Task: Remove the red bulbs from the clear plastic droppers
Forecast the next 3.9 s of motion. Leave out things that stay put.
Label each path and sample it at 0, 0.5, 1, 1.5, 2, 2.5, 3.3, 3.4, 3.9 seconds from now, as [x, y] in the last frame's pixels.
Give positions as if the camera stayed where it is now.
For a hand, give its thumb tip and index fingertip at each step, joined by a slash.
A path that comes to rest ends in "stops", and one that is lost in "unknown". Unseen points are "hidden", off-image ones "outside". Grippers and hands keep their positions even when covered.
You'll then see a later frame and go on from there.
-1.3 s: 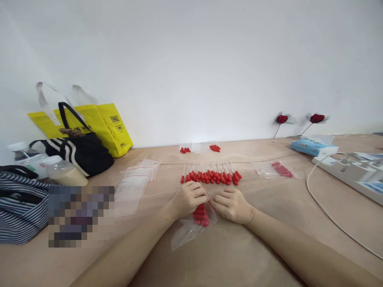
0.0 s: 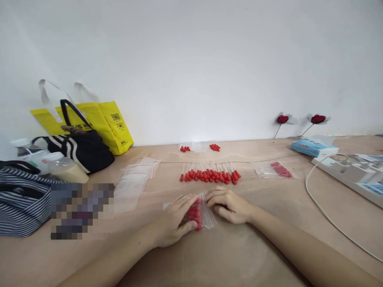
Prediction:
clear plastic zip bag: [194, 214] [193, 211] [194, 206] [195, 205] [196, 208] stops
bunch of red-bulb droppers: hidden hidden hidden hidden hidden [200, 206] [225, 183] [238, 169] [232, 175]
left hand: [196, 225]/[200, 198] [198, 225]/[202, 198] [195, 217]/[199, 196] [199, 220]/[197, 188] [201, 224]/[200, 190] [201, 223]/[200, 192] stops
right hand: [216, 209]/[206, 212] [204, 207]/[204, 207] [202, 221]/[201, 202] [200, 212]/[197, 202] [203, 219]/[203, 205] [202, 218]/[203, 213] [230, 186]/[230, 182] [242, 171]/[242, 169] [235, 172]/[228, 169]

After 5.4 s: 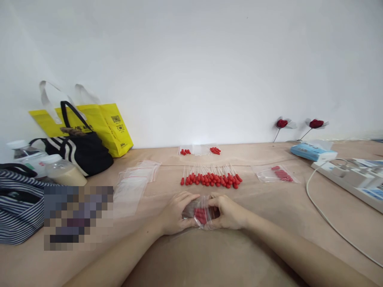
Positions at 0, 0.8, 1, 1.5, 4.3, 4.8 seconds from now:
bunch of red-bulb droppers: [200, 214] [201, 208] [202, 209] [207, 214] hidden [179, 177]
right hand: [206, 231]/[204, 216] [205, 219]/[206, 208] [205, 221]/[208, 208] [212, 223]/[212, 216] [227, 208]/[223, 208] [227, 208]/[224, 208]

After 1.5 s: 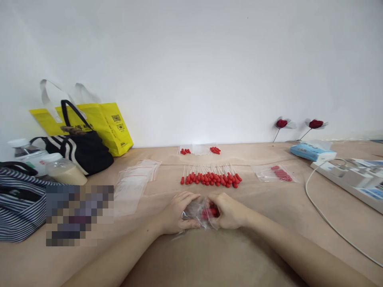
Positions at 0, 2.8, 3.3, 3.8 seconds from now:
bunch of red-bulb droppers: [207, 213] hidden [179, 176] hidden
right hand: [212, 222]/[211, 215] [226, 207]/[223, 207] stops

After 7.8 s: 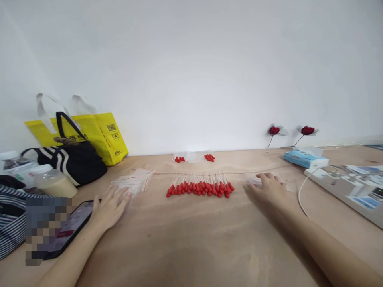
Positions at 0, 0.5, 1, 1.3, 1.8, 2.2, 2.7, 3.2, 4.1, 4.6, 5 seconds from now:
clear plastic zip bag: [123, 195] [122, 197] [118, 204] stops
clear plastic zip bag: [265, 180] [264, 181] [247, 180] [190, 225] [192, 226] [193, 227] [192, 231] [192, 231] [190, 232] [187, 235] [184, 234]
left hand: [128, 193]/[128, 189] [130, 191]/[132, 189] [144, 192]/[147, 189] [184, 212]/[188, 201] [189, 232]/[192, 207] [198, 213]/[204, 208] [204, 209]/[211, 213] [204, 209]/[209, 213] [204, 209]/[205, 215] [202, 209]/[204, 216] [204, 214]/[203, 218]
right hand: [250, 181]/[257, 176] [263, 180]/[274, 186] [244, 172]/[243, 178] [196, 201]/[202, 206] [209, 211]/[213, 202] [211, 213]/[212, 202] [208, 215]/[210, 203] [208, 216]/[210, 206] [213, 219]/[210, 214] [210, 221]/[207, 221] [209, 225]/[211, 229]

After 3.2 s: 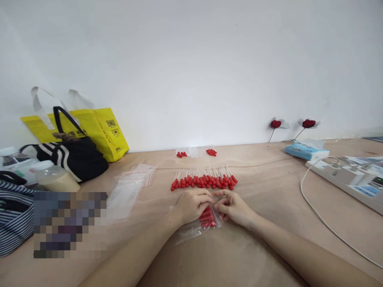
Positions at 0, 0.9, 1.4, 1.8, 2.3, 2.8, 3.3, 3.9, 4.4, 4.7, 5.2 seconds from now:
clear plastic zip bag: [199, 222] [196, 223] [194, 226] [191, 225] [192, 227] [197, 221] stops
bunch of red-bulb droppers: hidden hidden hidden hidden hidden hidden hidden hidden [201, 216] [204, 214] [220, 203]
left hand: [208, 202]/[214, 205] [208, 202]/[209, 208] [206, 201]/[209, 208] [209, 206]/[208, 210] [207, 207]/[207, 210] [194, 239]/[198, 206] [191, 237]/[198, 208] [190, 232]/[196, 205] [192, 229]/[199, 208] stops
right hand: [212, 208]/[214, 198] [218, 211]/[214, 206] [215, 212]/[212, 213] [215, 216]/[216, 220] [214, 215]/[217, 221] [215, 217]/[210, 220] [216, 221]/[205, 220] [207, 213]/[200, 206] [203, 230]/[199, 219] [209, 224]/[204, 219] [226, 205]/[224, 199]

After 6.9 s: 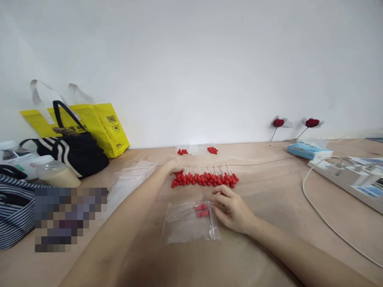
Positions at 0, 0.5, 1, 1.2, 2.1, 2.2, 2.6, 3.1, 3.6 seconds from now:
bunch of red-bulb droppers: [178, 173] [177, 175] [169, 177] [169, 180] [170, 180] [170, 180] [167, 180] [170, 180] [171, 181]
left hand: [187, 169]/[184, 170] [187, 170]/[183, 172] [179, 171]/[170, 176] [179, 175]/[170, 179] [186, 173]/[178, 177] [184, 170]/[178, 176] [175, 174]/[166, 178] [175, 175]/[168, 181] [169, 170]/[167, 178]
right hand: [215, 207]/[209, 204] [215, 209]/[210, 206] [215, 210]/[210, 208] [214, 212]/[207, 210] [213, 212]/[208, 212] [213, 212]/[208, 212] [213, 213]/[209, 214] [213, 213]/[210, 214] [223, 207]/[218, 206]

